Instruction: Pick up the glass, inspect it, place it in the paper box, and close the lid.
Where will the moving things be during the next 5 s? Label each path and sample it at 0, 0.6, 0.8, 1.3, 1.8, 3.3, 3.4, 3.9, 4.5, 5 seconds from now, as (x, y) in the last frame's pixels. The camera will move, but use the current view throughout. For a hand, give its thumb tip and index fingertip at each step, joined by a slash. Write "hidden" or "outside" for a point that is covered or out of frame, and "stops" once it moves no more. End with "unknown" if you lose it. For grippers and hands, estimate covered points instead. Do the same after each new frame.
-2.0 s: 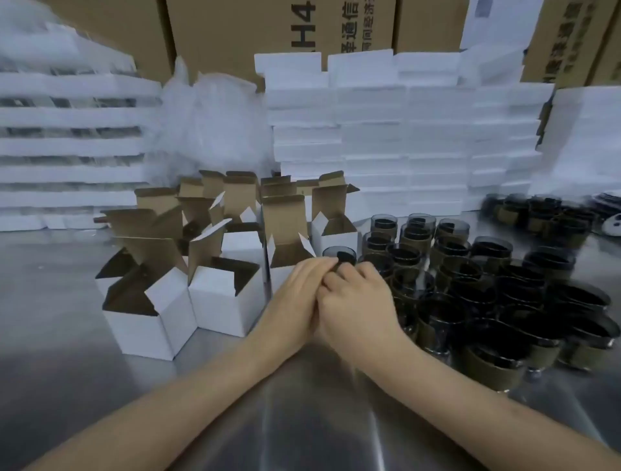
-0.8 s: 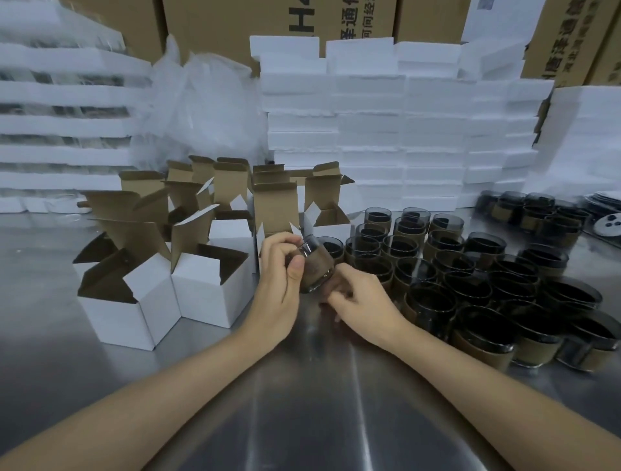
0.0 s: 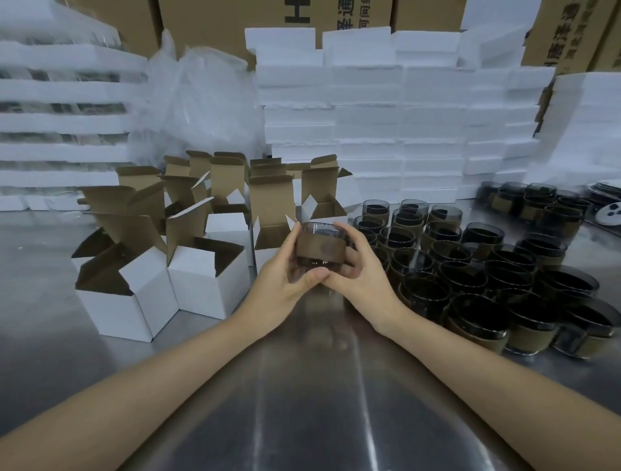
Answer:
smoky glass with brown sleeve: (321, 247) (310, 242) (311, 244) (311, 244) (316, 242) (314, 254) (315, 260) (325, 260) (315, 253) (323, 258)
left hand: (328, 267)/(310, 219) (314, 255)/(293, 216) (311, 256)/(292, 218) (308, 257)/(302, 225) (316, 272)/(306, 227) (317, 276)/(314, 227) (321, 282)/(325, 234) (333, 280)/(303, 213) (316, 270)/(301, 227) (298, 276)/(286, 219)
right hand: (316, 273)/(329, 225) (318, 255)/(319, 225) (319, 259)/(315, 231) (328, 246)/(323, 221) (317, 275)/(327, 228) (328, 245)/(299, 253) (325, 249)/(301, 251) (336, 244)/(297, 270) (335, 241)/(300, 264) (307, 289)/(340, 234)

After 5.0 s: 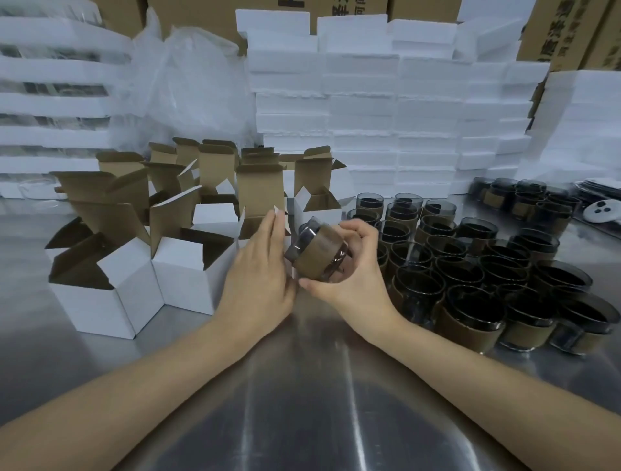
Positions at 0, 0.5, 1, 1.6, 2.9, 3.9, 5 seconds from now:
smoky glass with brown sleeve: (317, 252) (332, 243) (309, 250) (327, 231) (322, 237) hidden hidden
small white paper box: (260, 229) (271, 248) (276, 257) (290, 262) (324, 274) (302, 266) (303, 270)
left hand: (291, 270)/(279, 210) (279, 255)/(281, 216) (312, 252)/(301, 221) (288, 245)/(300, 240) (325, 276)/(302, 240) (306, 258)/(318, 240) (296, 241)/(303, 237)
right hand: (300, 284)/(336, 227) (314, 261)/(332, 230) (283, 275)/(318, 223) (297, 242)/(339, 191) (329, 213)/(328, 226) (304, 262)/(307, 247) (320, 252)/(303, 239)

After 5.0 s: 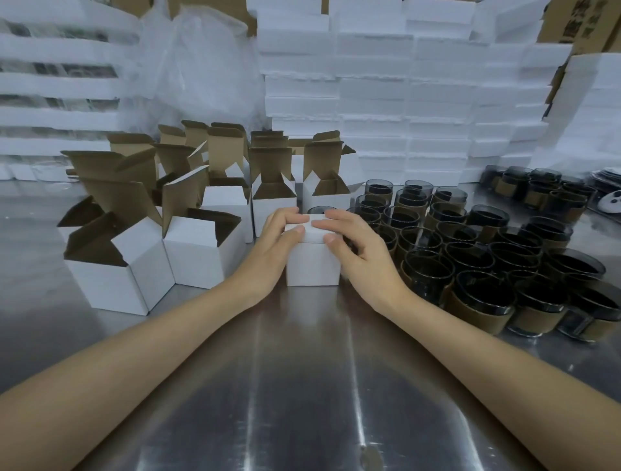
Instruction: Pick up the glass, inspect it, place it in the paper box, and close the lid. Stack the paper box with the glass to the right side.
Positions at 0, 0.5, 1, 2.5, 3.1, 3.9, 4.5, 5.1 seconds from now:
small white paper box: (312, 253) (310, 247) (320, 209) (383, 170) stops
small white paper box: (204, 248) (204, 248) (204, 248) (204, 248) (204, 248) (204, 248) (237, 235) (286, 253)
left hand: (306, 224)/(313, 220) (294, 223)/(288, 207) (281, 207)/(316, 218) (322, 232)/(332, 234) (298, 254)/(307, 226) (264, 248)/(283, 198) (265, 251)/(284, 218) (283, 214)/(273, 194)
right hand: (329, 235)/(312, 222) (317, 258)/(311, 220) (331, 246)/(331, 176) (397, 158)/(379, 141) (305, 256)/(324, 284) (311, 262)/(303, 248) (316, 263)/(310, 228) (303, 237)/(306, 216)

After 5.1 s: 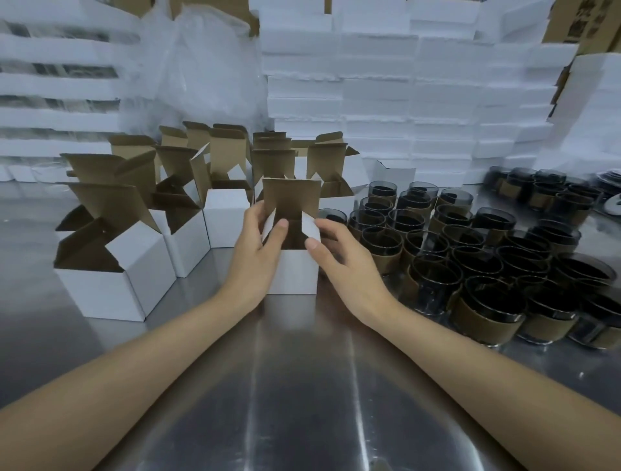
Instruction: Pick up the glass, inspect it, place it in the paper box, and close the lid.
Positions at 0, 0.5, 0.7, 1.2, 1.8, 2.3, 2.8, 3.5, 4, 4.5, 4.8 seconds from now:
smoky glass with brown sleeve: (333, 220) (333, 220) (333, 220) (333, 220) (333, 220) (334, 224) (353, 179) (300, 219) (310, 227) stops
small white paper box: (290, 257) (291, 254) (290, 253) (292, 253) (295, 256) (285, 249) (286, 244) (298, 242) stops
left hand: (286, 218)/(276, 197) (253, 224)/(253, 200) (252, 218)/(265, 206) (283, 225)/(275, 193) (302, 270)/(284, 218) (290, 257)/(263, 248) (289, 248)/(271, 240) (321, 239)/(295, 192) (319, 242)/(299, 199) (320, 244)/(296, 204) (320, 246)/(291, 203)
right hand: (307, 241)/(310, 220) (332, 236)/(328, 211) (299, 246)/(312, 216) (305, 251)/(321, 228) (328, 262)/(329, 219) (325, 253)/(328, 201) (350, 212)/(342, 195) (320, 245)/(331, 199) (320, 249)/(330, 200) (315, 252)/(332, 221) (315, 256)/(334, 222)

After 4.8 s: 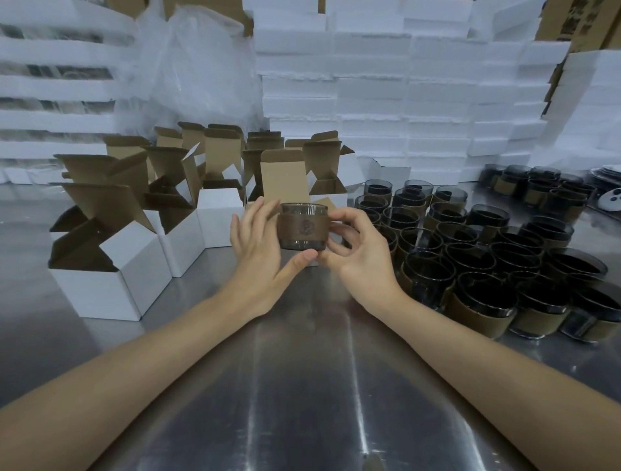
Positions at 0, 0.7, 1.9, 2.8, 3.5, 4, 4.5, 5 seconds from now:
left hand: (314, 244)/(286, 202) (312, 242)/(285, 195) (314, 247)/(287, 201) (316, 241)/(283, 182) (291, 225)/(294, 196) (317, 240)/(292, 191) (313, 242)/(304, 202) (321, 247)/(310, 212)
right hand: (310, 254)/(328, 220) (323, 250)/(323, 200) (322, 253)/(330, 200) (321, 243)/(334, 195) (313, 244)/(336, 193) (315, 243)/(334, 191) (312, 248)/(333, 188) (314, 249)/(327, 194)

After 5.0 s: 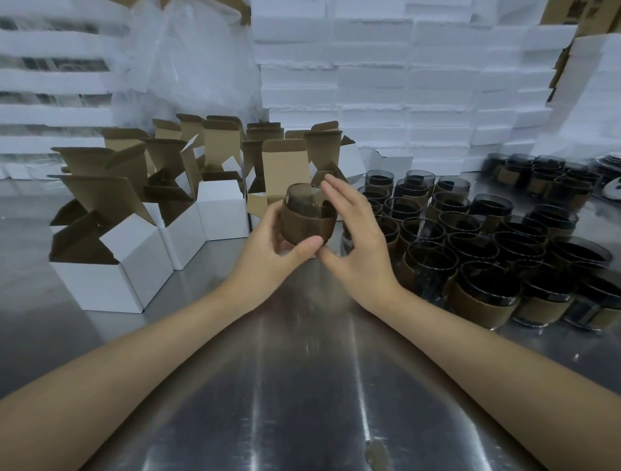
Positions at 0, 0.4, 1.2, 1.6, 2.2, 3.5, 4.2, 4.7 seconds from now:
smoky glass with brown sleeve: (308, 216) (309, 228) (314, 215) (314, 206) (283, 197) (298, 219) (298, 219) hidden
small white paper box: (290, 229) (290, 229) (290, 229) (290, 229) (290, 229) (295, 238) (304, 237) (296, 243)
left hand: (322, 238)/(310, 203) (317, 251)/(303, 201) (301, 213)/(311, 215) (318, 229)/(300, 182) (298, 218)/(266, 179) (293, 217)/(282, 219) (299, 221)/(235, 172) (277, 208)/(276, 180)
right hand: (315, 240)/(327, 184) (314, 248)/(316, 192) (345, 206)/(322, 215) (330, 215)/(325, 189) (300, 248)/(305, 197) (322, 229)/(316, 219) (314, 245)/(322, 197) (307, 241)/(302, 219)

